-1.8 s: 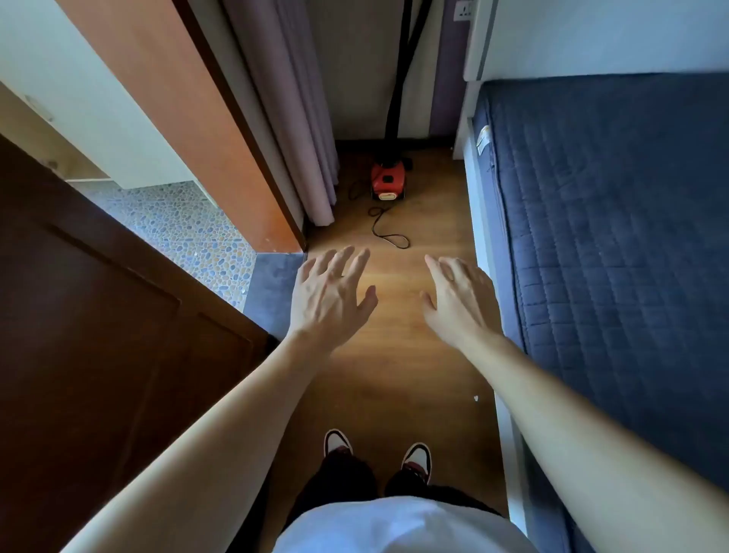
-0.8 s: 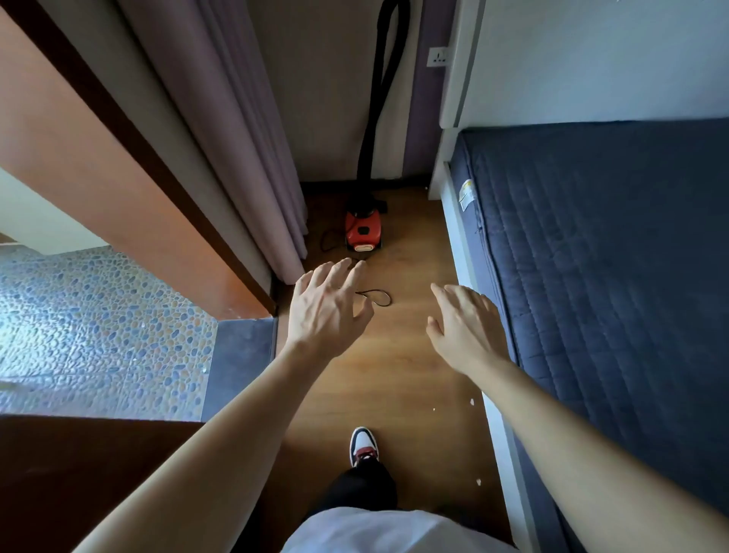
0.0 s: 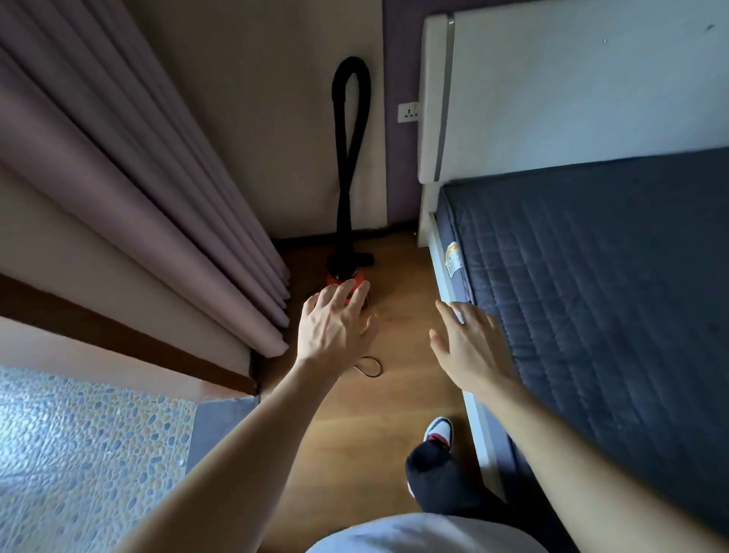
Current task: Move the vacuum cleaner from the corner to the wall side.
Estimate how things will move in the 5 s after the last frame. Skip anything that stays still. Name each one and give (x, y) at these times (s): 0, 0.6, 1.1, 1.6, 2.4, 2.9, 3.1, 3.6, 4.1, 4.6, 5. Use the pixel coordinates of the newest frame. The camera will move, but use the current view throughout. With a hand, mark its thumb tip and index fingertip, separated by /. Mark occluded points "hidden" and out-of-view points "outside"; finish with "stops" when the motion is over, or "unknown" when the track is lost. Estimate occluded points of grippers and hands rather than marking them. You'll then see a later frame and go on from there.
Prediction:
left hand: (371, 317)/(360, 287) (416, 226)/(401, 209) (380, 159)/(368, 147) (339, 142)/(326, 137) (327, 184)/(311, 192) (340, 230)/(325, 235) (348, 240)/(334, 245) (353, 243)/(339, 247) (342, 255)/(334, 259) (345, 254)/(334, 259) (346, 251)/(337, 259)
right hand: (435, 336)/(443, 309) (468, 255)/(471, 234) (422, 171)/(423, 155) (387, 153)/(383, 138) (350, 178)/(339, 175) (353, 224)/(343, 220) (357, 234)/(348, 229) (353, 217)/(351, 201) (337, 211)/(340, 208) stops

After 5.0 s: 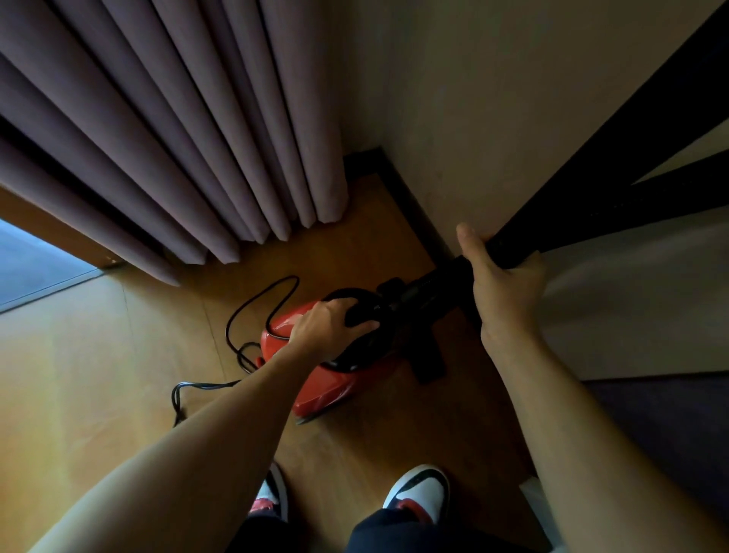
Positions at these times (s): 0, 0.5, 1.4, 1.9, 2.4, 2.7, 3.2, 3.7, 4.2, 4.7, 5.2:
red canister vacuum cleaner: (338, 348) (305, 333) hidden hidden hidden hidden hidden hidden hidden hidden hidden
left hand: (381, 321)/(362, 306) (362, 304)/(352, 299) unknown
right hand: (464, 228)/(479, 232) (439, 202)/(448, 227) unknown

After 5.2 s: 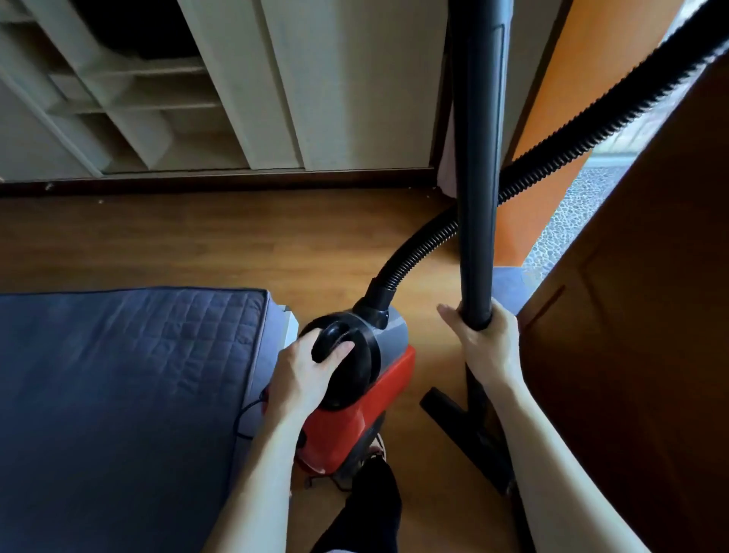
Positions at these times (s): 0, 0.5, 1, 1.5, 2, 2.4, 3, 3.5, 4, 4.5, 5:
red canister vacuum cleaner: (351, 388) (316, 227) (336, 157) (335, 103) (277, 96) (214, 84) (149, 77) (93, 66) (20, 83) outside outside
left hand: (350, 340)/(337, 346) (327, 198)/(317, 215) (336, 139)/(331, 149) (322, 87)/(317, 98) (265, 82)/(262, 97) (207, 78)/(203, 84) (131, 68)/(133, 76) (72, 66)/(74, 70) outside outside outside
right hand: (441, 309)/(465, 326) (390, 180)/(406, 184) (383, 103)/(399, 104) (360, 59)/(375, 64) (295, 58)/(306, 52) (223, 41)/(235, 45) (151, 47)/(157, 44) (88, 32)/(96, 37) (11, 53)/(18, 51) outside outside

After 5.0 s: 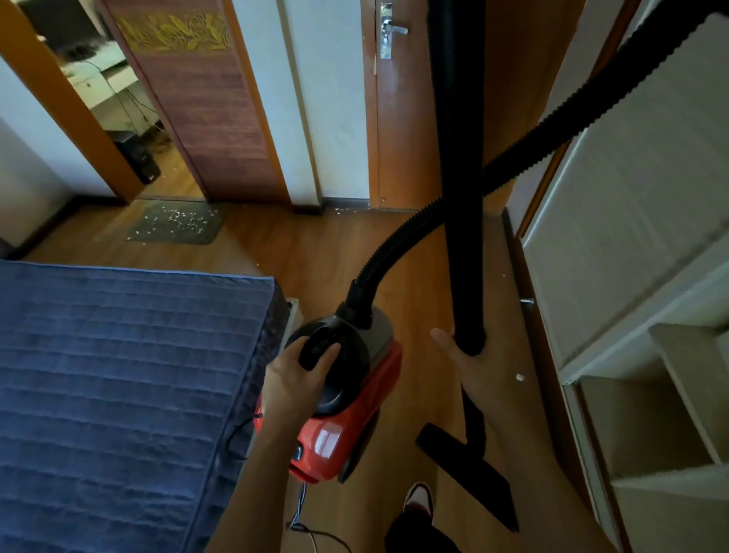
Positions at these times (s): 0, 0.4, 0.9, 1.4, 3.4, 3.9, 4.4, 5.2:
red canister vacuum cleaner: (339, 393) (371, 288) (359, 222) (323, 158) (148, 107) (104, 107) (50, 95) outside
left hand: (333, 347)/(328, 344) (357, 256)/(351, 259) (349, 197)/(344, 201) (321, 143)/(317, 150) (133, 98)/(133, 102) (85, 105)/(86, 110) (30, 95)/(32, 101) outside
right hand: (437, 332)/(451, 340) (448, 226)/(459, 240) (416, 172)/(427, 187) (361, 115)/(373, 125) unknown

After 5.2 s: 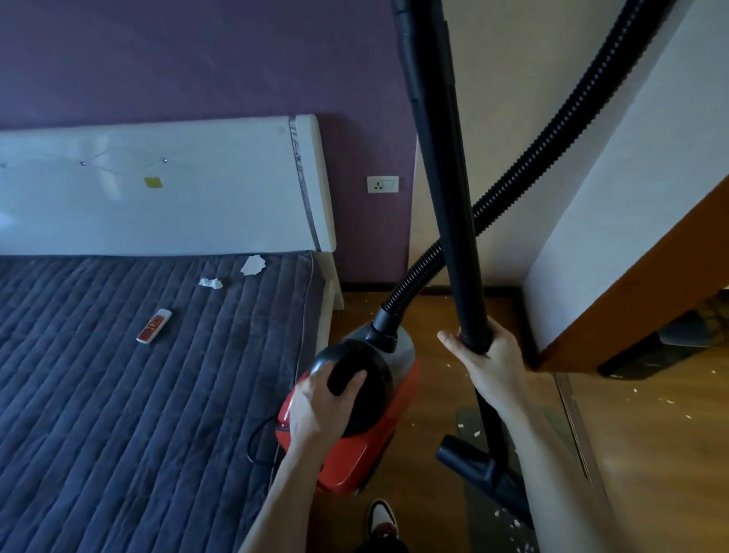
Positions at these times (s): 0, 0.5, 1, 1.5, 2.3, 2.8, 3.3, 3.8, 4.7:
red canister vacuum cleaner: (355, 405) (362, 308) (394, 226) (407, 225) (424, 287) (433, 305) (442, 307) stops
left hand: (359, 372)/(351, 367) (365, 284)/(360, 287) (400, 217)/(393, 220) (412, 220)/(404, 219) (432, 286)/(427, 285) (445, 300)/(441, 297) (455, 304)/(452, 300) (458, 304)/(456, 298) (438, 284)/(438, 280)
right hand: (440, 338)/(460, 349) (437, 254)/(449, 264) (464, 191)/(471, 198) (488, 191)/(493, 202) (483, 256)/(485, 265) (488, 261)/(492, 266) (502, 268)/(506, 271) (504, 274)/(508, 276) (497, 285)/(514, 285)

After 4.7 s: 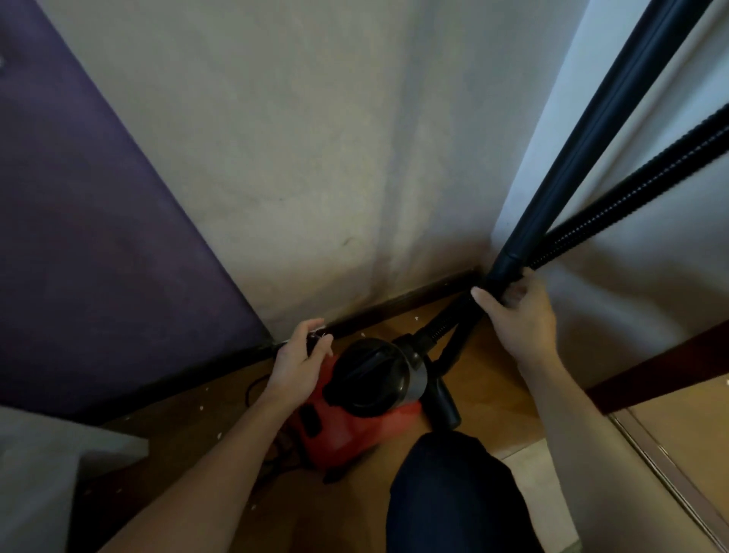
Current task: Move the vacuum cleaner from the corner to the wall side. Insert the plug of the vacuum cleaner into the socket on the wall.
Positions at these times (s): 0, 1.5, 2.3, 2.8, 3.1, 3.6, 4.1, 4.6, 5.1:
black power plug: (316, 339) outside outside outside outside outside outside outside outside
left hand: (326, 338)/(325, 324) outside outside outside outside outside outside outside unknown
right hand: (477, 291)/(511, 273) outside outside outside outside outside outside outside unknown

